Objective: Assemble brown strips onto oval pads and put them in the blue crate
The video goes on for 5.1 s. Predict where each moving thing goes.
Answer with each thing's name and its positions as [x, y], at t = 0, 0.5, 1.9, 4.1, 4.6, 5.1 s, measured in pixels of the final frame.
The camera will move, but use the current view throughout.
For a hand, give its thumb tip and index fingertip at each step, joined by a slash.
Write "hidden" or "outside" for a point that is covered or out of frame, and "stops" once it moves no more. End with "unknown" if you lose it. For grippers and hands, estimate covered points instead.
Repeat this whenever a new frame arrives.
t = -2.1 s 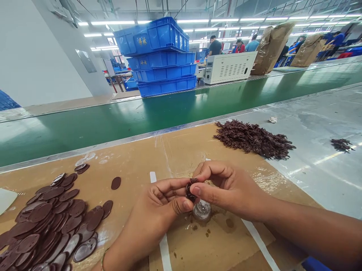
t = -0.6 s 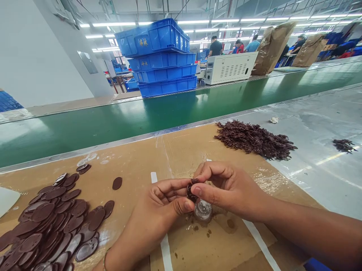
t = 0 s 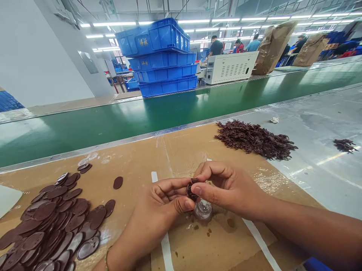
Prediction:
brown oval pad with strip: [192, 190] [192, 190] [192, 189] outside hidden hidden
brown oval pad: [118, 182] [118, 182] [118, 182] hidden hidden [149, 162]
right hand: [191, 190]/[199, 191] [191, 190]/[198, 191] [189, 191]/[198, 192] outside outside [286, 156]/[281, 159]

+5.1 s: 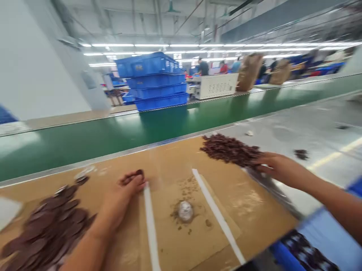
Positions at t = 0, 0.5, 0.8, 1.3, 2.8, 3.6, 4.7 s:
brown oval pad: [139, 174] [141, 181] [129, 186] [140, 177] [142, 176] [144, 177] [160, 193]
small brown strip: hidden [202, 161] [174, 205] [178, 210] [180, 209] [179, 211] [172, 188]
left hand: [136, 175]/[139, 174] [145, 178]/[144, 175] [145, 179]/[142, 177] [148, 182]/[145, 165] [151, 179]/[147, 167] [152, 182]/[149, 168] [173, 198]/[175, 182]
right hand: [251, 165]/[249, 167] [203, 158]/[199, 157] [174, 203]/[172, 204] [176, 209]/[177, 213] [181, 211]/[182, 215] [180, 214]/[181, 216] [170, 190]/[173, 187]

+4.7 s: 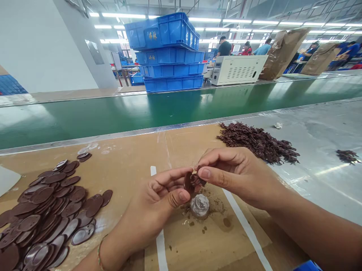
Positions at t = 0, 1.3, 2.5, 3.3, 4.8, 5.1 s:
small brown strip: [199, 178] [188, 179] [188, 180] [190, 177] stops
left hand: [197, 190]/[199, 169] [195, 189]/[196, 168] [192, 189]/[193, 172] [191, 189]/[194, 173] [190, 197]/[190, 176] [190, 197]/[190, 175]
right hand: [197, 179]/[198, 176] [188, 182]/[201, 185] [187, 187]/[198, 186] [186, 191]/[195, 186] unknown

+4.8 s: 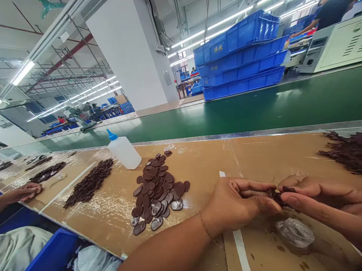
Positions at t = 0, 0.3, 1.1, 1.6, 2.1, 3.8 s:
brown oval pad: [277, 197] [277, 198] [279, 192] [279, 192] [278, 191] [278, 189]
small brown strip: [284, 191] [286, 191] [283, 187] [283, 187] [283, 187] [281, 184]
left hand: [296, 209]/[278, 190] [297, 208]/[278, 189] [288, 201]/[279, 185] [295, 201]/[280, 186] [292, 200]/[280, 185] [283, 198]/[276, 182]

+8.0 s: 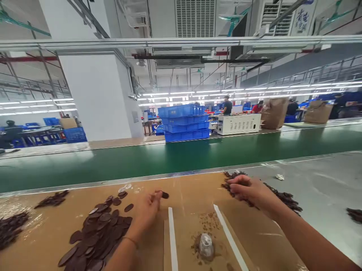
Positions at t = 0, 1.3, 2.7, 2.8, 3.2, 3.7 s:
brown oval pad: [165, 195] [162, 197] [188, 204] [193, 207] stops
small brown strip: [230, 183] [203, 231] [203, 203] [199, 204] [199, 203] [198, 206]
left hand: [161, 190]/[162, 194] [170, 194]/[169, 190] [187, 203]/[191, 195] [191, 208]/[196, 196] [193, 210]/[193, 197] [193, 212]/[192, 199]
right hand: [229, 186]/[231, 187] [203, 232]/[202, 232] [203, 198]/[201, 196] [202, 198]/[199, 197] [200, 199]/[198, 197] [198, 203]/[196, 201]

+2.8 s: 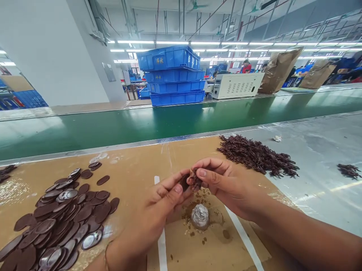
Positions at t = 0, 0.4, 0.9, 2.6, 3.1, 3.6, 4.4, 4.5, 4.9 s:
brown oval pad: [184, 182] [181, 181] [183, 183] [179, 190] [184, 189] [182, 188] [185, 188] stops
small brown strip: [195, 180] [195, 177] [193, 182] [182, 187] [186, 187] [184, 186] [188, 185] stops
left hand: [182, 184]/[189, 167] [184, 186]/[185, 168] [185, 189]/[184, 171] [185, 202]/[184, 180] [183, 195]/[187, 174] [188, 196]/[189, 178] [189, 191]/[192, 175] [188, 191]/[192, 177] [188, 192]/[191, 178]
right hand: [199, 172]/[194, 169] [197, 172]/[192, 169] [193, 179]/[190, 175] unknown

